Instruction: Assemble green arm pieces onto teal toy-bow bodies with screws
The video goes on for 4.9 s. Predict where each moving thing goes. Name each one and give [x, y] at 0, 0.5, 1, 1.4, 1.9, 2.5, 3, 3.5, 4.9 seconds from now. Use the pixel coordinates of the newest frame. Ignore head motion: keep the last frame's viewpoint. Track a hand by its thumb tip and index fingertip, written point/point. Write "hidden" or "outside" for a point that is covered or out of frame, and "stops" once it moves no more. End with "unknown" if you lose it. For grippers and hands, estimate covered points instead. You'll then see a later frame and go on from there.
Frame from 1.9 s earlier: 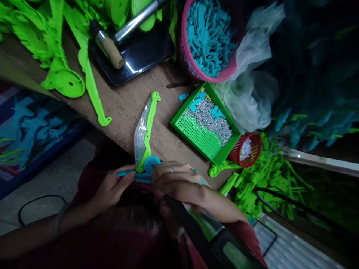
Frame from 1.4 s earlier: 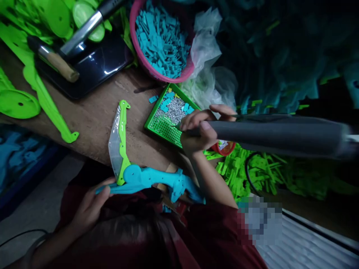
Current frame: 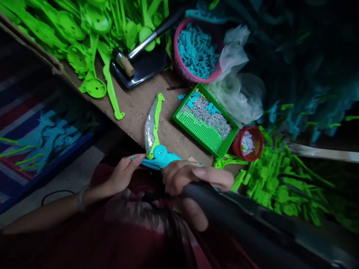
grey electric screwdriver: [264, 228] [242, 223] [275, 218] [355, 188] [270, 127] [263, 124] [257, 117] [297, 200] [352, 200]
teal toy bow with green arms: [174, 161] [176, 158] [186, 168] [186, 168] [186, 168] [186, 168] [199, 178] [189, 169] [194, 173]
left hand: [144, 154]/[150, 160] [142, 155]/[148, 164] [138, 158]/[133, 146] [207, 126]/[198, 128] [202, 123]/[205, 116] [136, 155]/[138, 150] [151, 159]/[146, 163] [153, 157]/[147, 163] [138, 147]/[132, 147]
right hand: [186, 203]/[205, 175] [153, 198]/[158, 174] [204, 199]/[221, 171] outside [257, 110]/[257, 105] [236, 109]/[240, 106] [234, 109]/[230, 107] [245, 170]/[263, 154] [304, 208]/[307, 174]

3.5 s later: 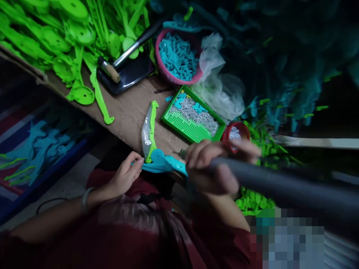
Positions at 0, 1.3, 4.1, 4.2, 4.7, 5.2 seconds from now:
grey electric screwdriver: [280, 187] [325, 181] [302, 163] stops
teal toy bow with green arms: [182, 168] [187, 171] [173, 153] [170, 153] [165, 159] [164, 157]
small hammer with black handle: [135, 46] [135, 46] [217, 138] [246, 186] [244, 187] [228, 210]
left hand: [144, 160]/[139, 166] [129, 151]/[123, 151] [199, 178]/[200, 166] [198, 177]/[197, 164] [206, 203]/[215, 200] [206, 199]/[212, 198]
right hand: [218, 160]/[229, 145] [265, 188]/[268, 159] [267, 190]/[272, 171] [274, 201]/[278, 182] [253, 187]/[250, 174] [238, 217]/[233, 202]

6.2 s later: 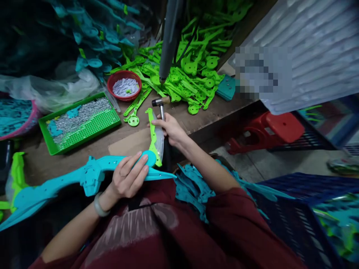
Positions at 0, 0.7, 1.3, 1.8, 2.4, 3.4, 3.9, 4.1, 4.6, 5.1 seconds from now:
teal toy bow with green arms: [91, 175] [88, 166] [104, 153] [104, 152] [99, 158] [63, 195] [59, 198] [65, 199] [73, 197] [74, 195]
small hammer with black handle: [164, 127] [190, 124] [193, 154] [189, 168] [149, 143] [97, 163] [85, 166] [79, 168] [58, 149] [88, 168]
left hand: [141, 173]/[148, 170] [140, 172]/[145, 168] [146, 153]/[141, 141] [132, 152]/[137, 141] [115, 166]/[119, 162] [39, 207]/[49, 210] [44, 216]/[51, 221] [53, 224]/[61, 227] [59, 227]/[67, 231] [55, 224]/[63, 224]
right hand: [152, 121]/[160, 118] [175, 128]/[178, 122] [185, 146]/[184, 129] [164, 168]/[156, 156] [127, 153]/[116, 137] [72, 187]/[61, 185] unknown

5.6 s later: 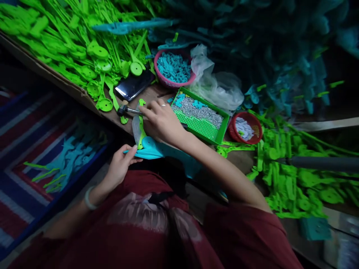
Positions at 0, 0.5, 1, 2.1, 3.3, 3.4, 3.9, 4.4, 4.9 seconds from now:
teal toy bow with green arms: [188, 164] [234, 158] [209, 163] [193, 151] [193, 153] [193, 152] [210, 152] [193, 153] [194, 154]
small hammer with black handle: [149, 116] [152, 106] stops
left hand: [138, 147]/[134, 155] [165, 95]/[153, 119] [146, 126]/[155, 133] [212, 169]/[208, 153] [209, 167]/[211, 157] [207, 168]/[211, 159] [235, 169]/[230, 176] [203, 169]/[211, 157] [205, 167]/[210, 156]
right hand: [145, 120]/[139, 109] [268, 192]/[269, 174] [243, 205]/[249, 192] [250, 122]/[249, 117] [263, 124]/[255, 123] [265, 123]/[256, 123] [244, 179]/[235, 169] [235, 170]/[231, 172] [226, 170]/[220, 170]

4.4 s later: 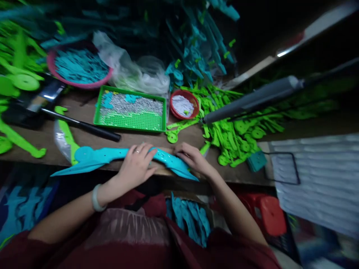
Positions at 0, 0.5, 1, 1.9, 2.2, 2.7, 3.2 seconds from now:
teal toy bow with green arms: [140, 155] [141, 156] [140, 156] [142, 156] [143, 160] [145, 185] outside
left hand: [155, 166]/[157, 151] [156, 163]/[157, 150] [156, 162]/[157, 151] [157, 164]/[156, 150] [120, 162]/[127, 152] [117, 179]/[124, 175] unknown
right hand: [179, 155]/[177, 157] [172, 158]/[168, 160] [174, 159]/[170, 160] [171, 162]/[166, 162] [172, 158]/[168, 154] [171, 193]/[167, 181] [5, 249]/[18, 216]

